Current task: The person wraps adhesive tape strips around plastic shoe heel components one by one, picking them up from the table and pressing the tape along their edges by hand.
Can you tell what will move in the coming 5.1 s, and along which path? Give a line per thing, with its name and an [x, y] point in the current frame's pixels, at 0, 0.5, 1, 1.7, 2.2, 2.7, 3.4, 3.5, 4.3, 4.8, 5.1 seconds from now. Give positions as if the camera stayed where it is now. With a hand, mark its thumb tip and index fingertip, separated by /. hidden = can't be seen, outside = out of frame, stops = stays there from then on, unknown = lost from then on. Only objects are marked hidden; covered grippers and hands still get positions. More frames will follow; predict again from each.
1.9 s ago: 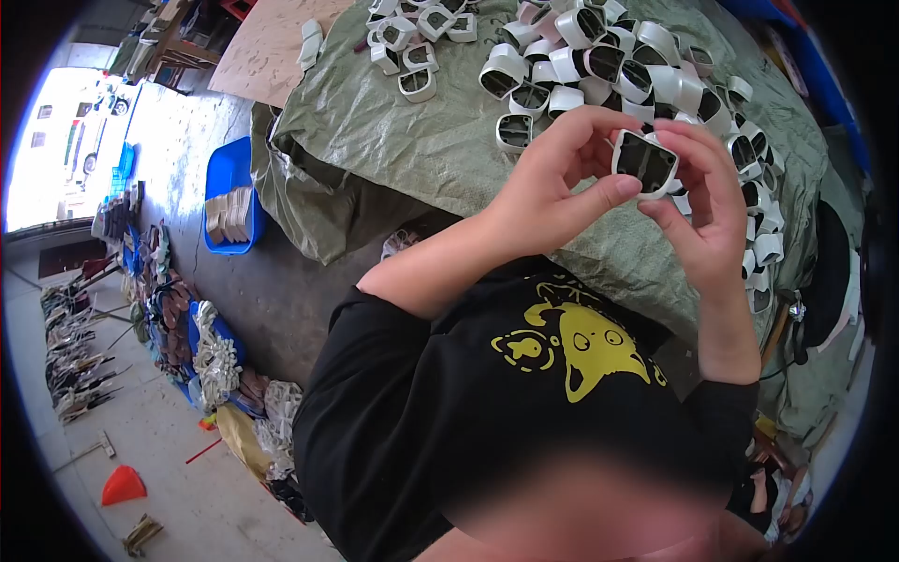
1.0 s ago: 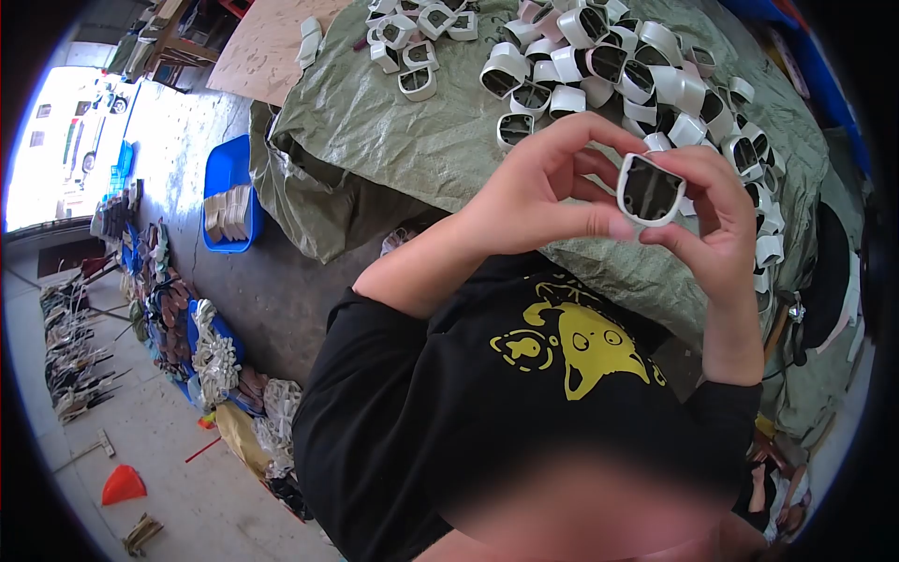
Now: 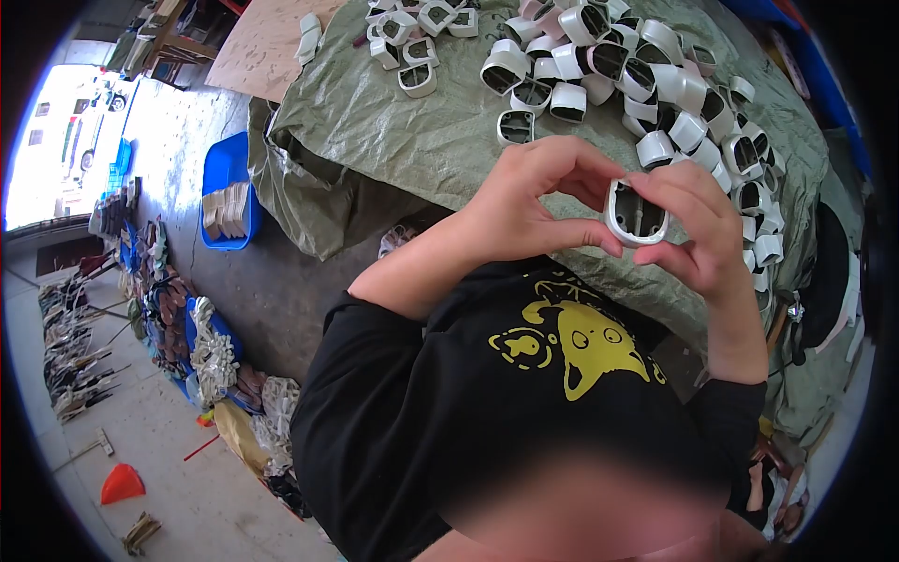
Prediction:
white wrapped shoe heel: [636, 212] [626, 172] [620, 167] [400, 83] [364, 84] [372, 82] stops
white wrapped shoe heel: [515, 126] [515, 126] [515, 126] [515, 126] [533, 146] [590, 175] [586, 176] [586, 175] [586, 177] [586, 173] [588, 166]
left hand: [611, 255]/[619, 180] [628, 201]/[630, 154] [624, 184]/[619, 145] [389, 79]/[389, 78] [379, 75]/[364, 65] [574, 192]/[582, 163] [575, 186]/[581, 161] [574, 187]/[580, 162] [574, 193]/[580, 163] [565, 189]/[579, 157] [573, 181]/[583, 148]
right hand: [629, 264]/[639, 175] [637, 194]/[648, 144] [639, 175]/[636, 144] [560, 163]/[566, 113] [540, 172]/[534, 119] [614, 195]/[610, 149] [604, 189]/[600, 160] [602, 190]/[599, 160] [603, 194]/[601, 157] [605, 190]/[597, 154] [600, 180]/[597, 143]

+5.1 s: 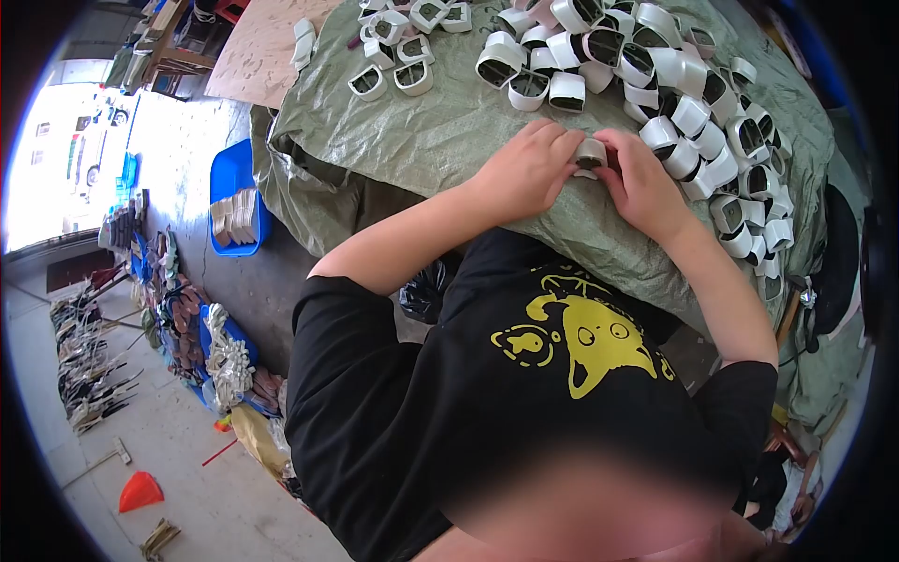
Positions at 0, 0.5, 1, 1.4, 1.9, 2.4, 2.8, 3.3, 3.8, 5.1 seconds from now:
white wrapped shoe heel: [590, 156] [617, 159] [626, 172] [637, 179] [630, 197] [620, 182] [623, 190] [601, 175] [601, 169] [614, 167]
left hand: [575, 171]/[583, 138] [597, 168]/[606, 128] [608, 198]/[619, 129] [619, 223]/[628, 130] [623, 228]/[646, 165] [609, 210]/[631, 147] [607, 210]/[633, 160] [591, 200]/[608, 140] [597, 193]/[610, 129] [599, 185]/[625, 140]
right hand: [602, 169]/[597, 132] [633, 178]/[626, 124] [625, 217]/[625, 137] [639, 216]/[647, 127] [653, 205]/[657, 148] [648, 183]/[656, 112] [645, 182]/[640, 102] [634, 167]/[657, 72] [639, 152]/[647, 77] [629, 180]/[621, 129]

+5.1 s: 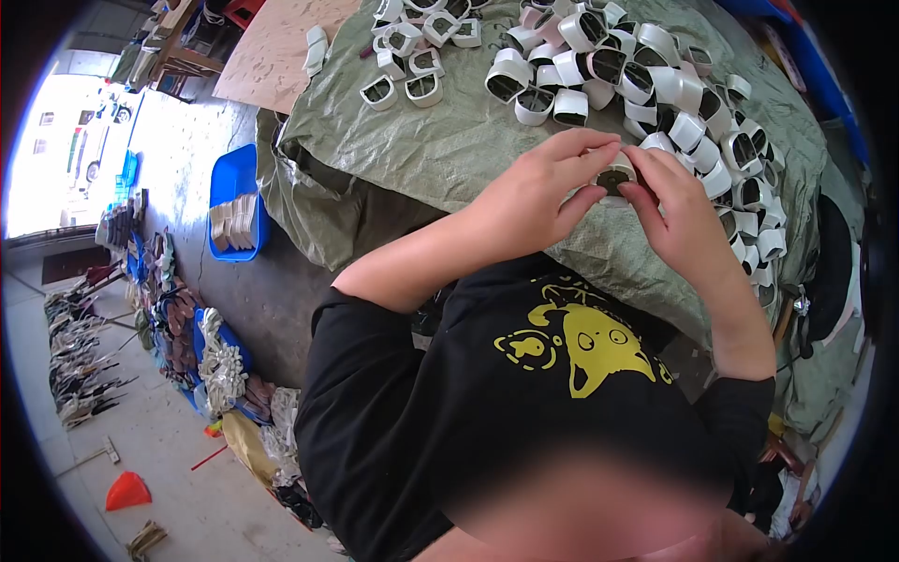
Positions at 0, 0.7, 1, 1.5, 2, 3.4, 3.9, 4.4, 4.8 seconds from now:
white wrapped shoe heel: [615, 177] [620, 175] [618, 169] [629, 182] [631, 190] [628, 184] [627, 180] [622, 190] [616, 199]
left hand: [601, 194]/[626, 152] [601, 198]/[626, 138] [603, 185]/[624, 133] [601, 217]/[618, 145] [615, 235]/[624, 152] [610, 177]/[615, 148] [605, 166]/[618, 144] [607, 169]/[620, 158] [607, 169]/[605, 171]
right hand: [629, 191]/[622, 143] [627, 201]/[627, 137] [623, 186]/[627, 143] [639, 196]/[656, 151] [629, 214]/[672, 150] [651, 180]/[637, 164] [645, 183]/[642, 167] [644, 198]/[638, 176] [628, 214]/[633, 181]

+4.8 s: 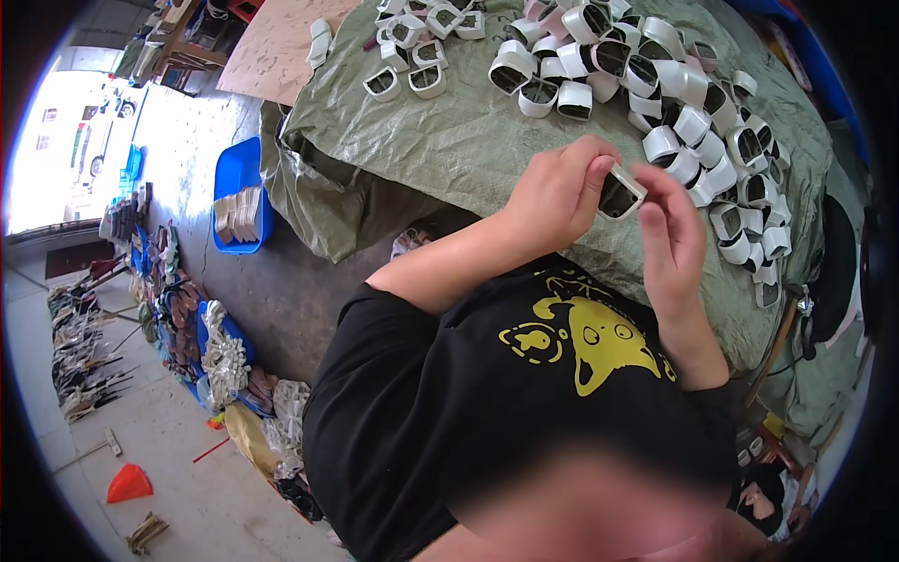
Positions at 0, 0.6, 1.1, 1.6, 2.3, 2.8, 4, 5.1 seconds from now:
white wrapped shoe heel: [620, 191] [535, 110] [408, 60] [419, 63] stops
white wrapped shoe heel: [513, 67] [513, 67] [513, 67] [513, 67] [502, 66] [598, 194] [604, 198] [609, 204]
left hand: [611, 160]/[609, 162] [516, 96]/[517, 98] [407, 46]/[390, 39] [293, 454]/[291, 430] [252, 399]/[242, 376] [588, 208]/[589, 169] [589, 215]/[597, 188] [601, 223]/[605, 190]
right hand: [631, 205]/[637, 173] [609, 216]/[621, 160] [619, 222]/[619, 170] [583, 172]/[572, 125] [511, 79]/[498, 50] [609, 215]/[607, 160] [616, 210]/[609, 173] [624, 218]/[614, 180]

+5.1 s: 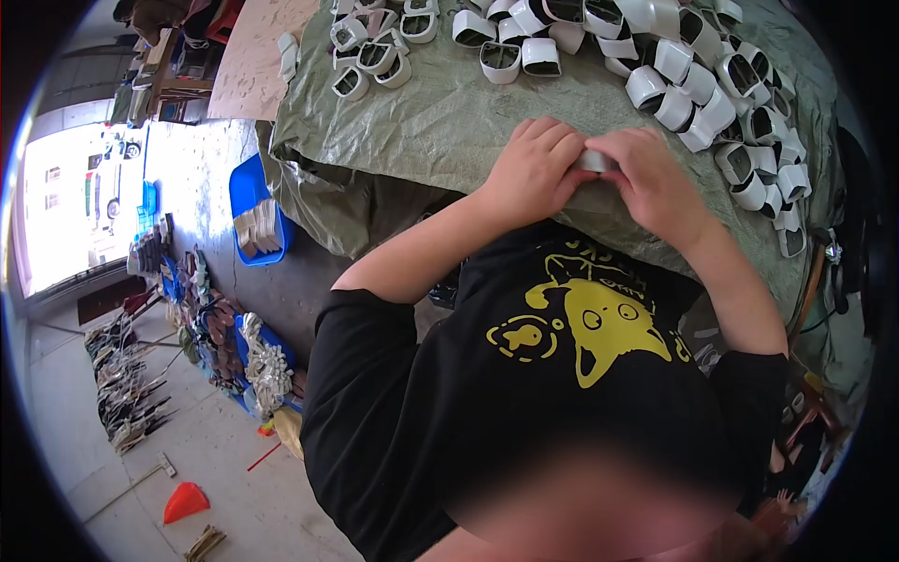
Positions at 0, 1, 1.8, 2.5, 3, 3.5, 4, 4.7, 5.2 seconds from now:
white wrapped shoe heel: [596, 160] [595, 146] [608, 141] [612, 143] [616, 151] [612, 164] [582, 132] [601, 129] [591, 154]
left hand: [590, 182]/[587, 145] [581, 171]/[589, 112] [595, 163]/[603, 106] [591, 150]/[601, 107] [609, 180]/[611, 107] [605, 216]/[607, 130] [593, 142]/[586, 100] [635, 188]/[605, 88] [619, 229]/[605, 116]
right hand: [614, 173]/[590, 133] [620, 178]/[597, 117] [621, 175]/[605, 105] [626, 182]/[622, 115] [624, 201]/[636, 111] [625, 215]/[660, 114] [604, 156]/[628, 82] [650, 122]/[656, 78] [636, 156]/[644, 87]

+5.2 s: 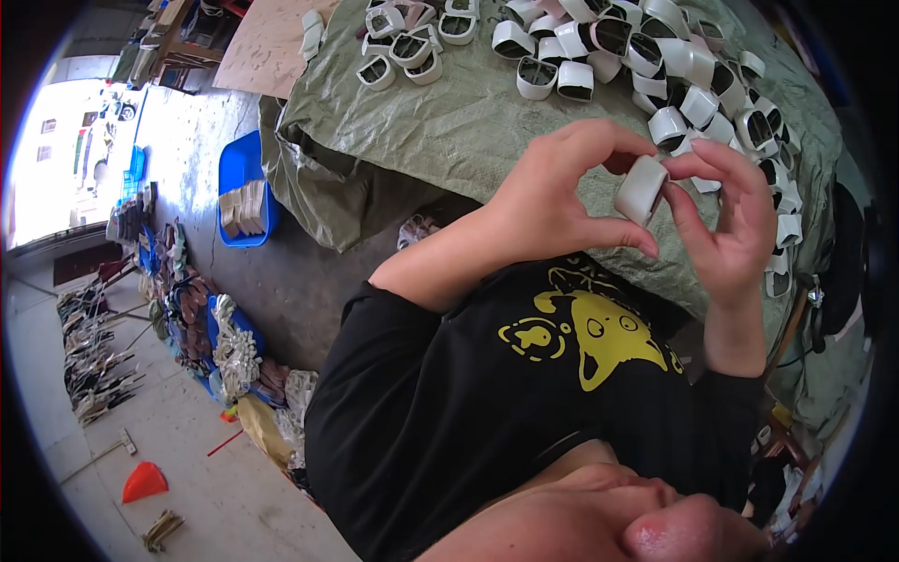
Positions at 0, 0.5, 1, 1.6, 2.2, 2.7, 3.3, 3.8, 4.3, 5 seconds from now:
white wrapped shoe heel: [642, 190] [636, 193] [635, 196] [652, 198] [634, 176] [632, 174] [634, 184] [632, 163] [631, 148] [641, 142]
left hand: [644, 259]/[650, 155] [643, 257]/[654, 163] [646, 214]/[651, 172] [651, 178]/[668, 156] [635, 180]/[644, 150] [633, 191]/[638, 150] [631, 203]/[622, 94] [630, 170]/[637, 129] [621, 155]/[623, 124] [630, 169]/[635, 114]
right hand: [669, 195]/[692, 137] [671, 182]/[696, 112] [673, 194]/[640, 162] [684, 196]/[708, 190] [664, 187]/[688, 123] [659, 180]/[692, 119] [638, 176]/[628, 144] [660, 159]/[651, 130] [642, 171]/[656, 116] [642, 168]/[684, 91]

